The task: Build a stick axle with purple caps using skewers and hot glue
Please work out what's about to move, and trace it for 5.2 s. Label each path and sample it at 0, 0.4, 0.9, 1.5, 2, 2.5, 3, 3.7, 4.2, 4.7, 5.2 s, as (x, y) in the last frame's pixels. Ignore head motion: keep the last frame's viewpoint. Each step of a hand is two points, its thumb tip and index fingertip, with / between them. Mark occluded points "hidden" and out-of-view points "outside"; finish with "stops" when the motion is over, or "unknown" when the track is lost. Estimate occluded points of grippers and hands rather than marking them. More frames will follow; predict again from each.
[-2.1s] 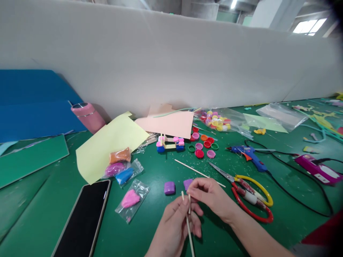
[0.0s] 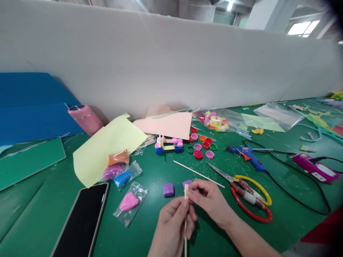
long wooden stick: (186, 223) (186, 223) (187, 221) (187, 219) (187, 219) (186, 219) (186, 218) (181, 189) (174, 186) (183, 191) (180, 190)
short wooden stick piece: (187, 193) (187, 193) (189, 196) (190, 194) (190, 193) (189, 192) (189, 192) (197, 187) (194, 207) stops
red and yellow scissors: (239, 189) (239, 189) (239, 189) (239, 189) (239, 189) (239, 189) (239, 189) (239, 189) (239, 189) (239, 189) (236, 203)
left hand: (189, 198)/(192, 211) (189, 198)/(193, 209) (188, 198)/(195, 203) (189, 200)/(196, 203) (188, 200)/(196, 203) (189, 199)/(195, 204) (189, 199)/(196, 204) (183, 195)/(187, 197) (175, 192)/(181, 189) (184, 198)/(188, 202) (180, 199)/(184, 196)
right hand: (184, 191)/(187, 199) (184, 190)/(187, 198) (182, 183)/(189, 192) (183, 181)/(189, 191) (183, 181)/(189, 191) (183, 180)/(190, 190) (184, 181)/(191, 191) (191, 178)/(195, 188) (201, 199)/(197, 192) (249, 200)/(241, 183) (240, 220)/(230, 190)

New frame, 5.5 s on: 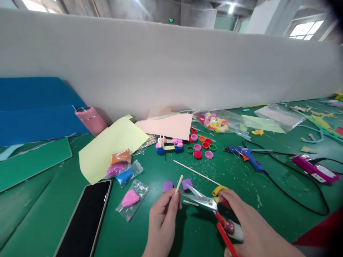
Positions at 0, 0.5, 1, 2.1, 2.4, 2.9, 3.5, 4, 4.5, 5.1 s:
long wooden stick: (178, 187) (187, 193) (189, 194) (193, 199) (191, 198) (191, 199) (190, 198) (189, 196) (189, 197) (188, 193)
left hand: (178, 195)/(181, 198) (182, 203)/(188, 210) (182, 203)/(186, 215) (186, 207)/(188, 214) (187, 203)/(188, 210) (186, 203)/(186, 213) (186, 203)/(185, 214) (187, 202)/(186, 211) (185, 202)/(185, 211) (185, 199)/(184, 207)
right hand: (226, 248)/(215, 195) outside/(208, 199) (218, 236)/(210, 206) (221, 241)/(218, 219) (221, 235)/(218, 221) (221, 231)/(216, 220) (220, 233)/(218, 222) (218, 233)/(218, 222) (216, 232)/(217, 223) (213, 230)/(217, 222)

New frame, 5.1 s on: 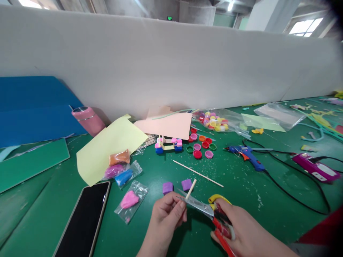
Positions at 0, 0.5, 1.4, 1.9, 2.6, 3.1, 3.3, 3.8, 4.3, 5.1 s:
long wooden stick: (188, 194) (188, 193) (177, 189) (190, 197) (153, 220) (151, 225) (151, 224) (152, 224) (151, 225) (149, 227)
red and yellow scissors: (216, 220) (216, 218) (230, 193) (239, 184) stops
left hand: (186, 201)/(184, 209) (185, 200)/(184, 207) (175, 191)/(178, 201) (187, 201)/(189, 207) (184, 206)/(189, 205) (182, 208)/(189, 201) (182, 208)/(189, 200) (181, 209)/(189, 203) (181, 209)/(188, 205) (179, 207)/(185, 201)
right hand: (214, 232)/(217, 223) (212, 231)/(217, 222) (224, 195)/(225, 184) (237, 185)/(237, 174) (195, 202)/(191, 204) (192, 200)/(193, 207) (193, 200)/(193, 208) (194, 202)/(193, 210) (193, 201)/(193, 209) (190, 200)/(188, 208)

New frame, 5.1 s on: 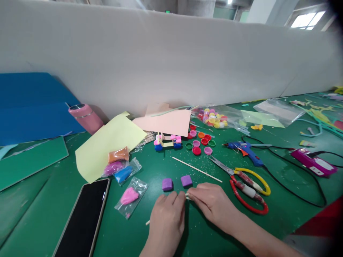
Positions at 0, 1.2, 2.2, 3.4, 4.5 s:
long wooden stick: (148, 223) (177, 189) (180, 220) (165, 200) (168, 206)
short wooden stick piece: hidden (183, 196) (174, 184) (176, 191) hidden
red and yellow scissors: (238, 181) (238, 181) (238, 181) (209, 207) (210, 212)
left hand: (177, 202)/(183, 197) (180, 189)/(185, 198) (173, 182)/(176, 190) (172, 194)/(178, 193) (180, 199)/(186, 201)
right hand: (188, 195)/(186, 203) (183, 190)/(180, 196) (248, 193)/(240, 175) (214, 232)/(204, 191) (213, 234)/(210, 210)

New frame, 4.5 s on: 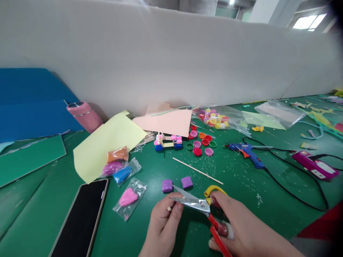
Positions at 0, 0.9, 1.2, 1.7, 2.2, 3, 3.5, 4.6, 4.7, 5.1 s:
long wooden stick: (169, 209) (172, 203) (179, 232) hidden hidden hidden hidden hidden hidden (181, 223)
short wooden stick piece: hidden (185, 197) (182, 197) (179, 197) hidden hidden hidden hidden hidden (181, 190)
red and yellow scissors: (213, 216) (218, 203) (216, 209) (217, 207) (219, 207) (219, 209) (216, 210) (215, 213) (215, 210) (224, 185)
left hand: (182, 202)/(188, 204) (185, 197)/(190, 203) (187, 201)/(188, 210) (185, 199)/(188, 201) (185, 203)/(190, 211) (183, 202)/(193, 194) (183, 204)/(190, 196) (179, 202)/(187, 191) (181, 203)/(190, 194) (179, 189)/(184, 186)
right hand: (215, 239)/(212, 213) (209, 215)/(214, 204) (211, 223)/(213, 203) (210, 221)/(216, 205) (213, 221)/(216, 203) (213, 226)/(216, 207) (208, 222)/(217, 210) (207, 227)/(215, 213) (206, 220)/(215, 210) (213, 191)/(216, 187)

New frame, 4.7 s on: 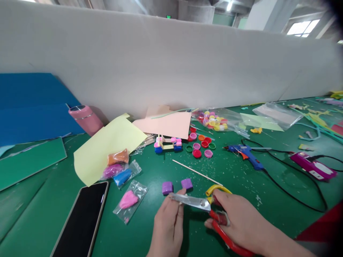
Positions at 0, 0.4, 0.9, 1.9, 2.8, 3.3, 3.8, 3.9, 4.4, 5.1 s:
long wooden stick: hidden (181, 225) (184, 222) (182, 217) (181, 225) (184, 218) (187, 210) (187, 210) (188, 198) (188, 197)
short wooden stick piece: hidden (181, 192) (186, 194) (185, 200) (185, 195) (187, 194) (190, 191) stops
red and yellow scissors: (215, 211) (223, 186) (237, 189) stops
left hand: (182, 204)/(190, 196) (179, 191)/(184, 188) (184, 194)/(188, 190) (185, 193)/(190, 206) (187, 195)/(190, 211) (187, 195)/(192, 205) (189, 197)/(195, 200) stops
right hand: (206, 221)/(215, 211) (213, 192)/(216, 189) (236, 194)/(236, 181) (182, 188)/(185, 195) (183, 193)/(180, 194) (183, 185)/(186, 192) (186, 179)/(190, 185) stops

